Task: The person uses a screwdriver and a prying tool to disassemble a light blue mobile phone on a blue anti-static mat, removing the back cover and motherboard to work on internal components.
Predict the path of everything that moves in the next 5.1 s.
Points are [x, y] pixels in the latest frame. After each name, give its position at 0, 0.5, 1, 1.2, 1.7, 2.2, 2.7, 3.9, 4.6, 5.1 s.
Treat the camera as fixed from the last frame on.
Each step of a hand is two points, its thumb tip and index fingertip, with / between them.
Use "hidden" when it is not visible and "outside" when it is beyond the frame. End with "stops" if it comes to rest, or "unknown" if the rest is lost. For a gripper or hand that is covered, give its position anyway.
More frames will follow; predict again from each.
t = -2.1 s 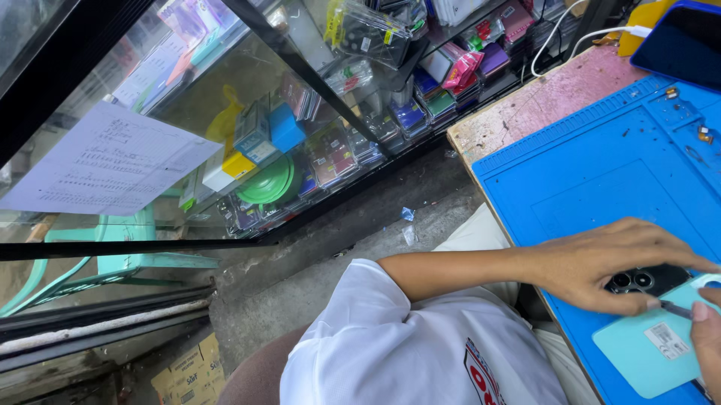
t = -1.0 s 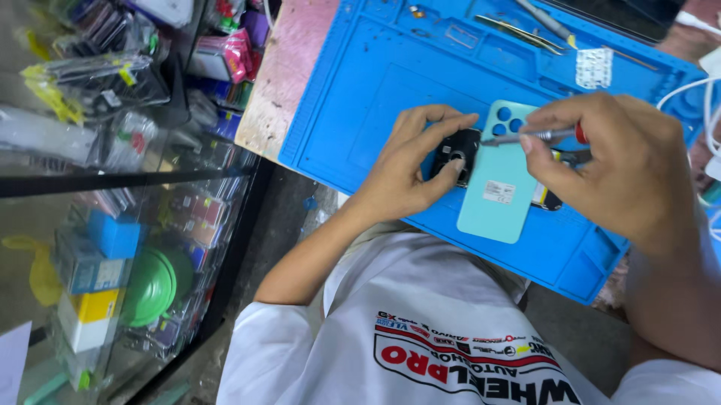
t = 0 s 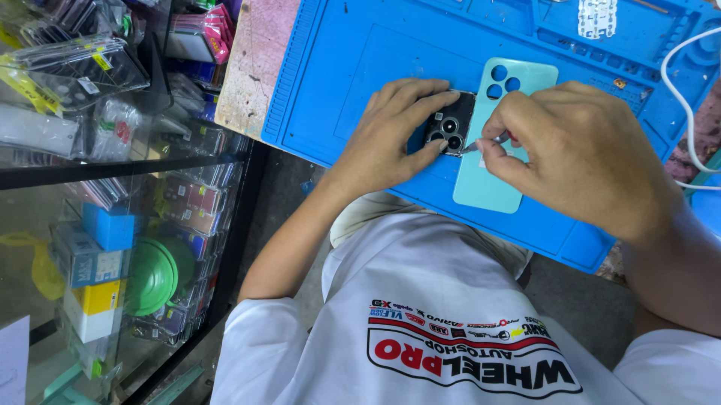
silver precision screwdriver with red cap: [496, 139] [495, 142] hidden hidden hidden hidden hidden [507, 147] [493, 154] [614, 59]
left hand: [441, 149]/[457, 92] [441, 151]/[458, 97] [467, 154]/[477, 124] [468, 152]/[465, 123] [461, 157]/[453, 112] [451, 177]/[459, 114] [436, 165]/[438, 99] [444, 181]/[456, 139] [432, 181]/[443, 118] [475, 80]/[472, 69]
right hand: [486, 151]/[502, 137] [486, 151]/[502, 138] [458, 146]/[463, 131] [460, 153]/[452, 134] [457, 164]/[434, 116] [456, 180]/[467, 155] [470, 180]/[470, 169] [489, 155]/[510, 141] [474, 161]/[495, 151] [592, 76]/[625, 67]

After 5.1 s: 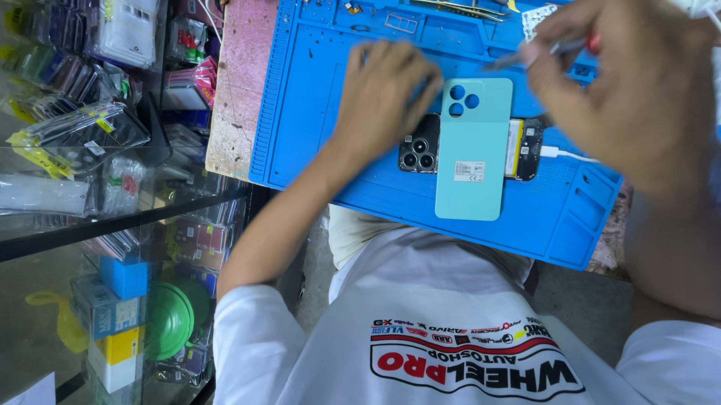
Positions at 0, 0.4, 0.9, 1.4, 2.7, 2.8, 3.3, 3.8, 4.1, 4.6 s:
silver precision screwdriver with red cap: [546, 51] [477, 81] [434, 86] [431, 89] hidden hidden hidden hidden hidden [505, 24]
left hand: [438, 84]/[432, 75] [408, 116]/[415, 67] [410, 163]/[376, 81] [411, 161]/[388, 84] [419, 129]/[402, 90] [422, 122]/[406, 87] [390, 126]/[367, 104] [509, 392]/[561, 364] [451, 376]/[477, 361] [448, 62]/[442, 48]
right hand: [531, 69]/[556, 57] [463, 81]/[489, 65] [421, 90]/[430, 71] [415, 97]/[424, 80] [405, 103]/[400, 80] [415, 116]/[390, 78] [415, 127]/[426, 100] [404, 106]/[410, 83] [415, 108]/[413, 85] [500, 31]/outside

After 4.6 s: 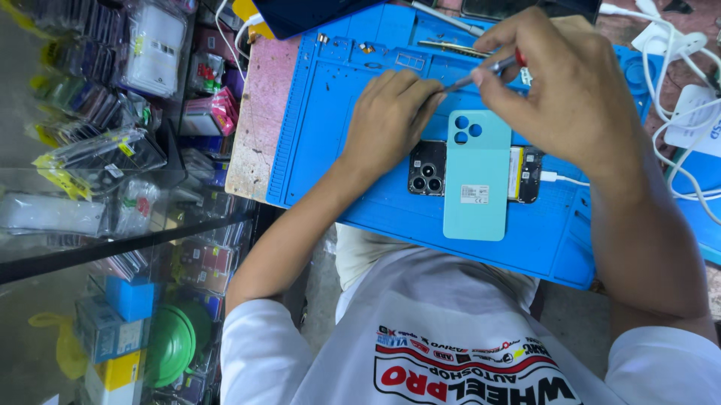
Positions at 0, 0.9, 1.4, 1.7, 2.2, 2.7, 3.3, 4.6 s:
silver precision screwdriver with red cap: [487, 72] [430, 132] [428, 132] [426, 132] [423, 132] [420, 132] [474, 82] [417, 148]
left hand: [442, 101]/[437, 89] [400, 183]/[395, 127] [402, 180]/[398, 126] [415, 162]/[412, 140] [384, 155]/[352, 102] [373, 152]/[362, 108] [439, 114]/[435, 101] [387, 172]/[406, 155]
right hand: [483, 77]/[496, 52] [418, 141]/[430, 124] [416, 145]/[426, 128] [403, 154]/[396, 127] [404, 136]/[410, 112] [418, 144]/[403, 108] [473, 85]/[485, 64] [408, 154]/[417, 145]

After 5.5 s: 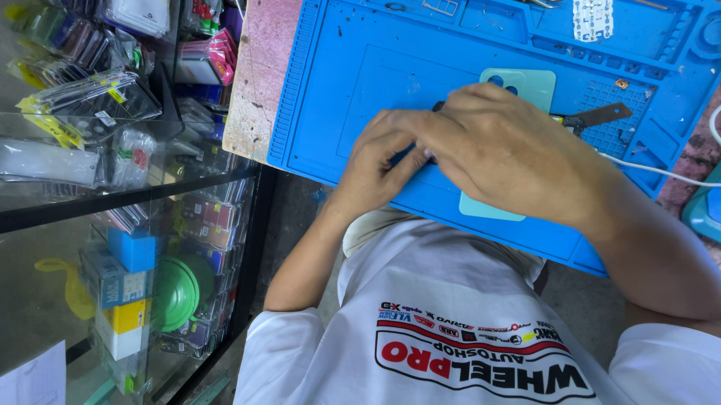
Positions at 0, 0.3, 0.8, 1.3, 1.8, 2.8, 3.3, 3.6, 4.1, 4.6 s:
silver precision screwdriver with red cap: hidden hidden hidden [453, 115] [543, 28] [468, 126] hidden hidden hidden [453, 136]
left hand: [429, 153]/[432, 138] [405, 144]/[379, 66] [386, 122]/[360, 66] [390, 127]/[376, 66] [473, 67]/[468, 52] [417, 150]/[430, 127] [443, 160]/[447, 130] [445, 149]/[430, 132] [403, 123]/[384, 122] [402, 127]/[391, 118]
right hand: [434, 156]/[404, 122] [442, 142]/[411, 107] [437, 122]/[432, 101] [438, 129]/[439, 107] [541, 39]/[565, 21] [454, 133]/[472, 118] [444, 149]/[462, 137] [426, 149]/[457, 138] [432, 132]/[430, 98] [455, 141]/[432, 104]

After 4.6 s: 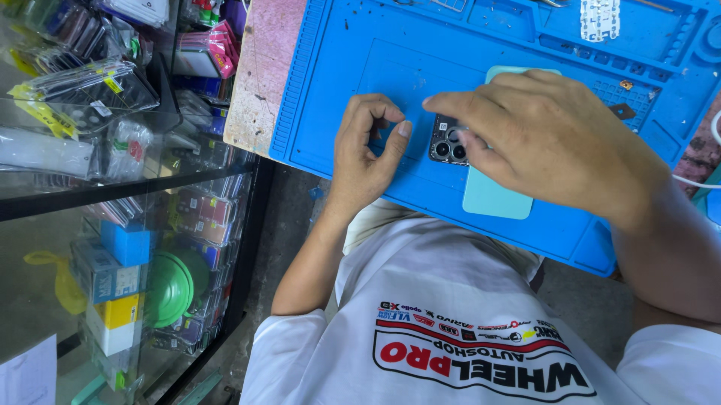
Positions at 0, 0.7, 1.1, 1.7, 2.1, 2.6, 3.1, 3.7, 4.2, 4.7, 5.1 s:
silver precision screwdriver with red cap: [460, 135] [508, 105] [638, 12] [470, 140] [464, 137] hidden hidden hidden hidden [460, 135] [542, 69]
left hand: [408, 127]/[396, 117] [441, 146]/[441, 114] [514, 38]/[511, 24] [412, 154]/[439, 116] [403, 161]/[441, 135] [410, 162]/[437, 139] [442, 161]/[429, 141] [366, 131]/[355, 86] [374, 135]/[374, 94] [389, 144]/[396, 108] [468, 104]/[470, 90]
right hand: [462, 140]/[440, 103] [507, 113]/[512, 95] [615, 25]/[637, 11] [451, 148]/[470, 133] [447, 141]/[463, 129] [441, 158]/[450, 143] [437, 161]/[427, 141] [443, 152]/[435, 118] [443, 146]/[428, 131] [447, 143]/[451, 126] [534, 69]/[558, 55]

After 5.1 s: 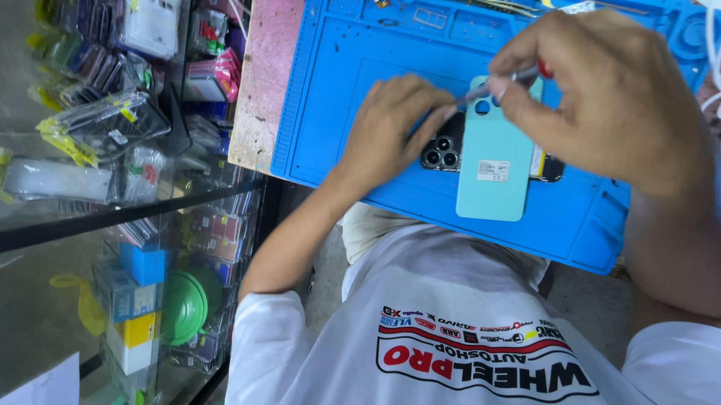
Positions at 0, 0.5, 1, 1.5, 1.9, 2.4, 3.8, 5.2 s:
silver precision screwdriver with red cap: [505, 82] [495, 113] [454, 146] hidden hidden hidden [442, 150] [619, 8]
left hand: [448, 116]/[449, 103] [441, 79]/[457, 50] [437, 163]/[447, 148] [445, 163]/[452, 144] [449, 157]/[441, 136] [447, 158]/[439, 134] [446, 162]/[443, 120] [472, 40]/outside
right hand: [497, 83]/[518, 69] [487, 117]/[512, 105] [440, 153]/[457, 137] [448, 177]/[461, 158] [443, 162]/[446, 145] [445, 160]/[430, 136] [447, 166]/[430, 131] [625, 29]/outside

